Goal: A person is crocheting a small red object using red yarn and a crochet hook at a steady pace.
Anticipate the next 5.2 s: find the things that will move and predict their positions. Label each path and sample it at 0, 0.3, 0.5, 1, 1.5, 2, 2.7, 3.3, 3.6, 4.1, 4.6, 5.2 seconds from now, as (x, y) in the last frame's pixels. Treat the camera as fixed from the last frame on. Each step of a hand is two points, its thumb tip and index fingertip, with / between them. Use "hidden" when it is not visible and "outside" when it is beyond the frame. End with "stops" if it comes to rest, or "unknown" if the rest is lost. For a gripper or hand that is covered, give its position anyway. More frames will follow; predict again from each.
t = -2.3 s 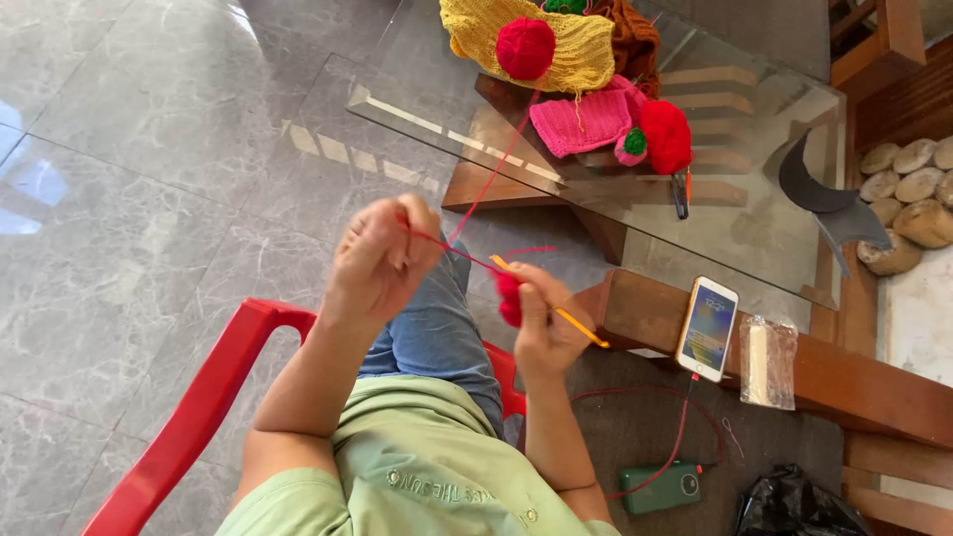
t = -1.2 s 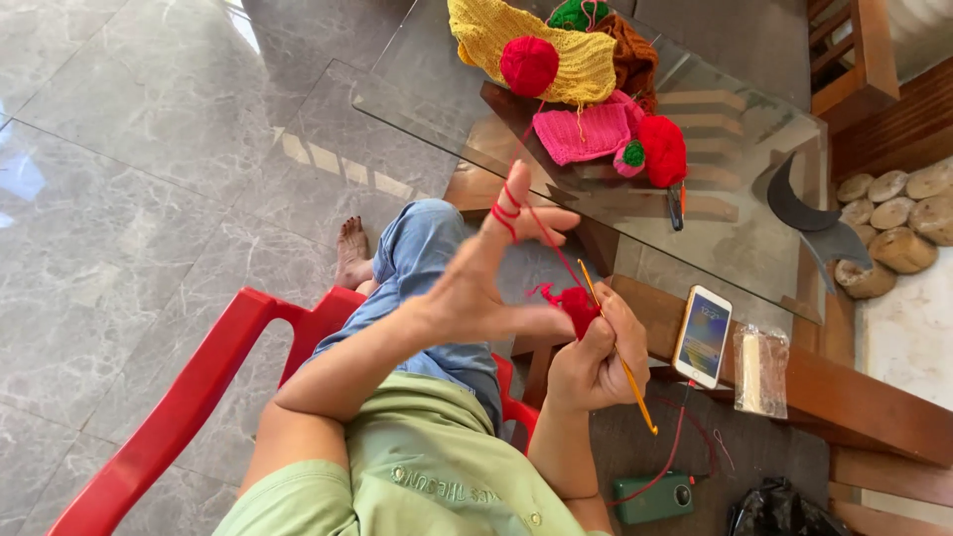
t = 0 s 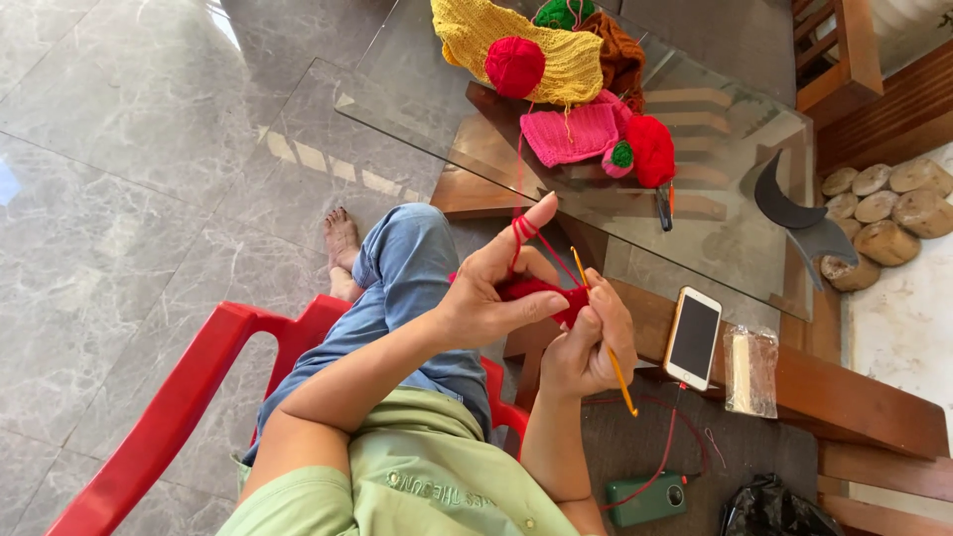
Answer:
orange crochet hook: (605, 331) (607, 325) (581, 337) (607, 299) (611, 305) (570, 322) (616, 339) (602, 303) (592, 303) (577, 325) (622, 342) (614, 316)
small red crochet piece: (551, 299) (545, 305) (541, 300) (532, 315) (536, 313) (519, 282) (534, 311) (547, 318) (547, 323) (527, 300) (534, 310) (530, 317)
left hand: (563, 307)/(548, 201) (558, 311)/(544, 196) (556, 320)/(548, 211) (526, 314)/(548, 271) (522, 310)/(544, 272) (529, 280)/(526, 268) (527, 305)/(534, 263) (529, 310)/(525, 278) (549, 353)/(518, 182) (554, 316)/(509, 186) (539, 315)/(515, 183) (538, 317)/(541, 212)
right hand: (595, 304)/(598, 292) (598, 311)/(588, 297) (573, 317)/(580, 303) (621, 300)/(597, 289) (609, 299)/(585, 293) (551, 298)/(544, 282) (615, 336)/(594, 322) (615, 299)/(590, 296) (606, 299)/(582, 295) (570, 313)/(566, 303) (624, 341)/(603, 325) (626, 318)/(599, 308)

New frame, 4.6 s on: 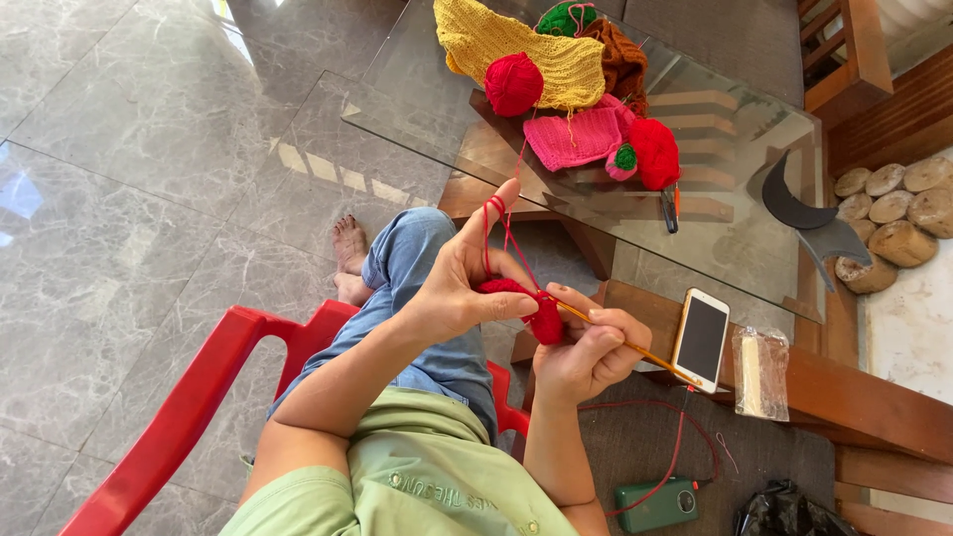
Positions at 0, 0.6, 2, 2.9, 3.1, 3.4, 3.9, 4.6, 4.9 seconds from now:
orange crochet hook: (621, 341) (613, 315) (621, 329) (618, 300) (612, 302) (612, 312) (571, 342) (593, 346) (613, 335)
small red crochet piece: (533, 310) (529, 317) (490, 328) (538, 305) (536, 311) (533, 314) (517, 286) (536, 307) (529, 315)
left hand: (537, 314)/(513, 184) (536, 317)/(539, 213) (508, 324)/(559, 250) (542, 301)/(552, 240) (533, 310)/(549, 247) (523, 307)/(543, 257) (523, 279)/(529, 251) (525, 309)/(537, 237) (526, 305)/(539, 252)
right hand: (622, 340)/(603, 324) (625, 317)/(599, 308) (625, 332)/(597, 318) (627, 297)/(605, 286) (628, 301)/(604, 294) (614, 309)/(591, 302) (550, 318)/(547, 298) (577, 340)/(567, 312) (615, 337)/(591, 325)

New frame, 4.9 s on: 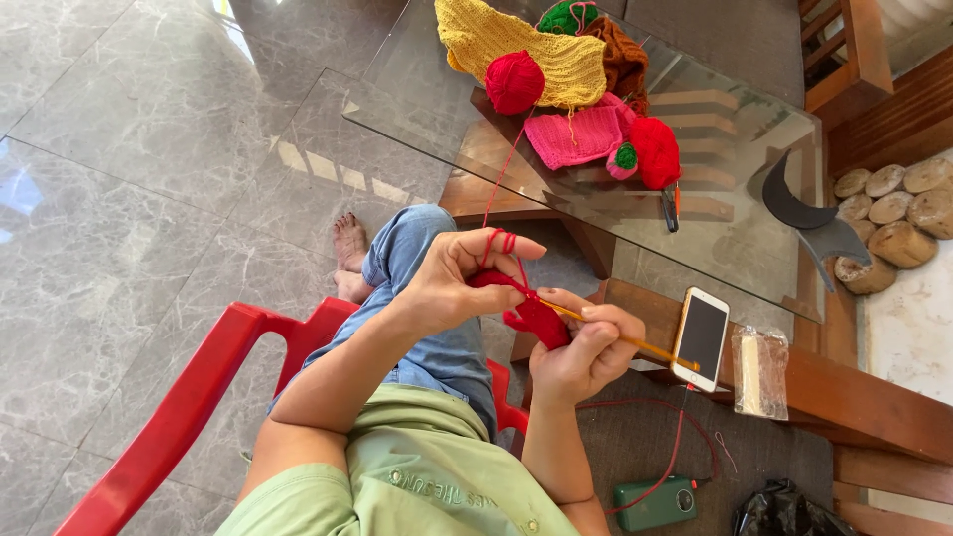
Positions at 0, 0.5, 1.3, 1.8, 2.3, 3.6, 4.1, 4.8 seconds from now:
orange crochet hook: (615, 333) (612, 299) (616, 340) (686, 337) (700, 343) (705, 351) (686, 335) (630, 317)
small red crochet piece: (532, 313) (551, 311) (552, 324) (621, 310) (632, 330) (641, 367) (624, 359) (582, 329)
left hand: (528, 303)/(542, 250) (520, 297)/(518, 292) (529, 305)/(537, 262) (454, 247)/(466, 216) (447, 278)/(474, 229) (464, 315)/(447, 310) (502, 319)/(469, 339) (554, 354)/(568, 211)
right hand: (618, 335)/(594, 324) (626, 299)/(595, 297) (605, 327)/(591, 323) (680, 313)/(657, 308) (707, 330)/(675, 323) (720, 350)/(692, 350) (706, 334)/(675, 333) (646, 314)/(615, 310)

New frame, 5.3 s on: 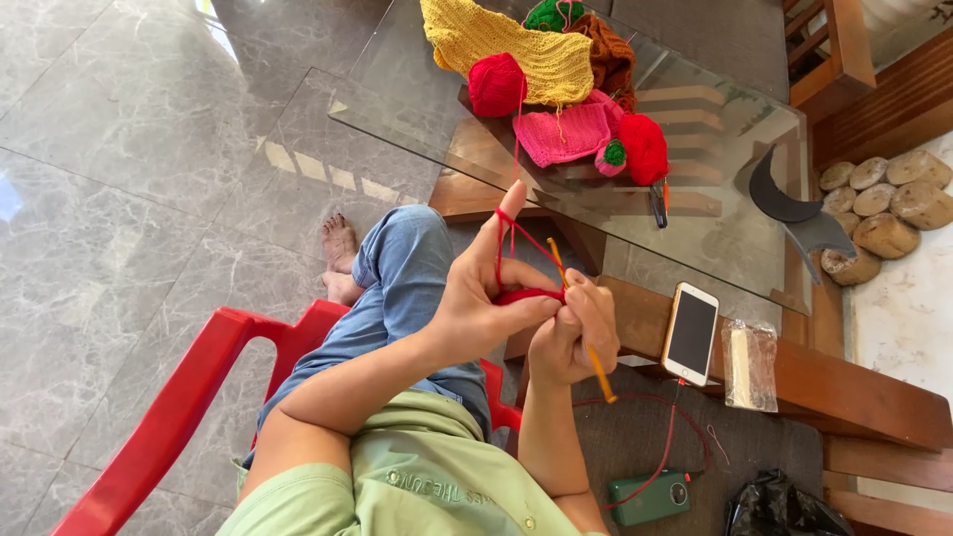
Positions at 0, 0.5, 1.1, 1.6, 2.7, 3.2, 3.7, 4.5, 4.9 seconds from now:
orange crochet hook: (582, 320) (611, 304) (603, 300) (613, 302) (596, 306) (581, 314) (614, 328) (606, 307) (594, 282)
small red crochet piece: (532, 299) (544, 308) (533, 312) (524, 326) (529, 311) (537, 297) (501, 320) (548, 300) (542, 303)
left hand: (557, 306)/(514, 186) (546, 313)/(534, 195) (536, 309)/(526, 192) (527, 329)/(525, 199) (543, 313)/(529, 197) (543, 302)/(532, 203) (510, 300)/(543, 237) (545, 301)/(549, 242) (534, 304)/(545, 253)
right hand: (566, 295)/(573, 291) (625, 305)/(601, 296) (614, 302)/(588, 297) (621, 303)/(596, 300) (595, 305)/(575, 298) (572, 315)/(561, 291) (615, 331)/(591, 312) (614, 308)/(603, 290) (615, 281)/(589, 274)

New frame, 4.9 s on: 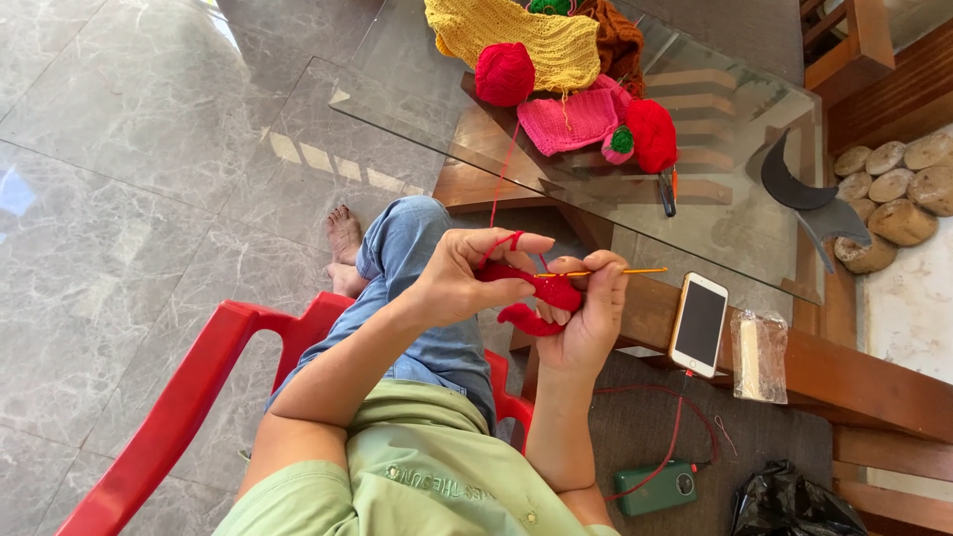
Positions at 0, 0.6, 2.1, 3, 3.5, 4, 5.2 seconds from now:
orange crochet hook: (599, 272) (614, 288) (620, 326) (631, 333) (617, 317) (585, 305) (588, 308)
small red crochet piece: (545, 295) (537, 303) (563, 315) (549, 301) (542, 308) (530, 302) (532, 301)
left hand: (536, 297)/(548, 244) (520, 294)/(542, 253) (532, 342)/(558, 207) (538, 291)/(534, 196) (560, 307)/(550, 203) (538, 305)/(525, 204) (542, 311)/(546, 227)
right hand: (620, 271)/(594, 265) (626, 283)/(599, 284) (635, 332)/(610, 313) (632, 324)/(610, 312) (632, 322)/(608, 311) (585, 311)/(567, 288) (579, 299)/(563, 291)

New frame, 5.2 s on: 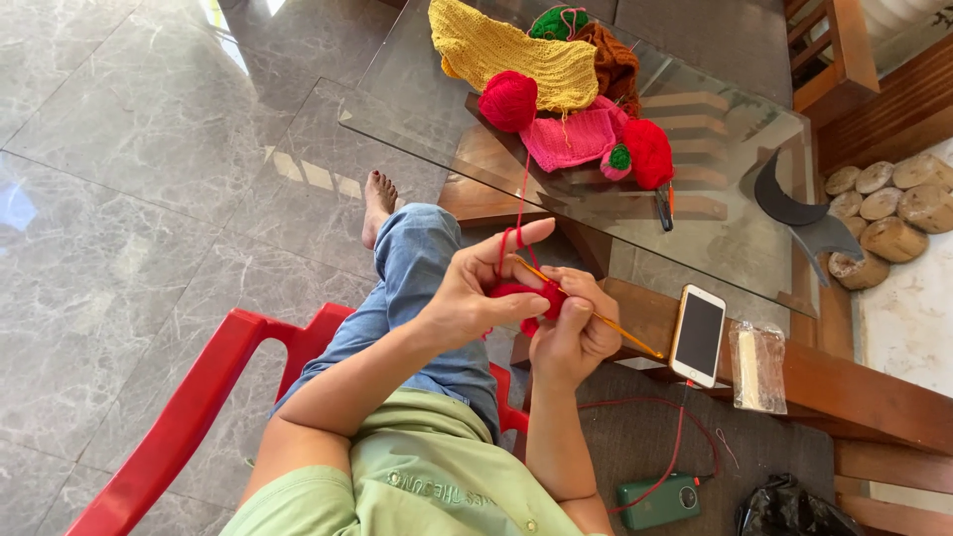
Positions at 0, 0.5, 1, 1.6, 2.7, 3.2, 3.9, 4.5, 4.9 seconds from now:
orange crochet hook: (590, 308) (605, 302) (596, 320) (629, 322) (618, 291) (620, 305) (571, 337) (634, 350) (632, 341)
small red crochet piece: (536, 302) (549, 334) (550, 298) (514, 306) (553, 303) (541, 310) (519, 294) (549, 314) (552, 319)
left hand: (546, 311)/(549, 230) (487, 251)/(479, 271) (572, 310)/(551, 204) (526, 302)/(553, 224) (541, 297)/(547, 241) (530, 303)/(541, 249) (535, 292)/(538, 250) (532, 309)/(511, 181) (534, 320)/(504, 180)
right hand: (582, 299)/(566, 292) (624, 302)/(596, 300) (583, 314)/(584, 291) (637, 327)/(611, 310) (638, 295)/(612, 286) (631, 303)/(602, 300) (553, 316)/(556, 299) (636, 356)/(609, 336) (635, 345)/(608, 327)

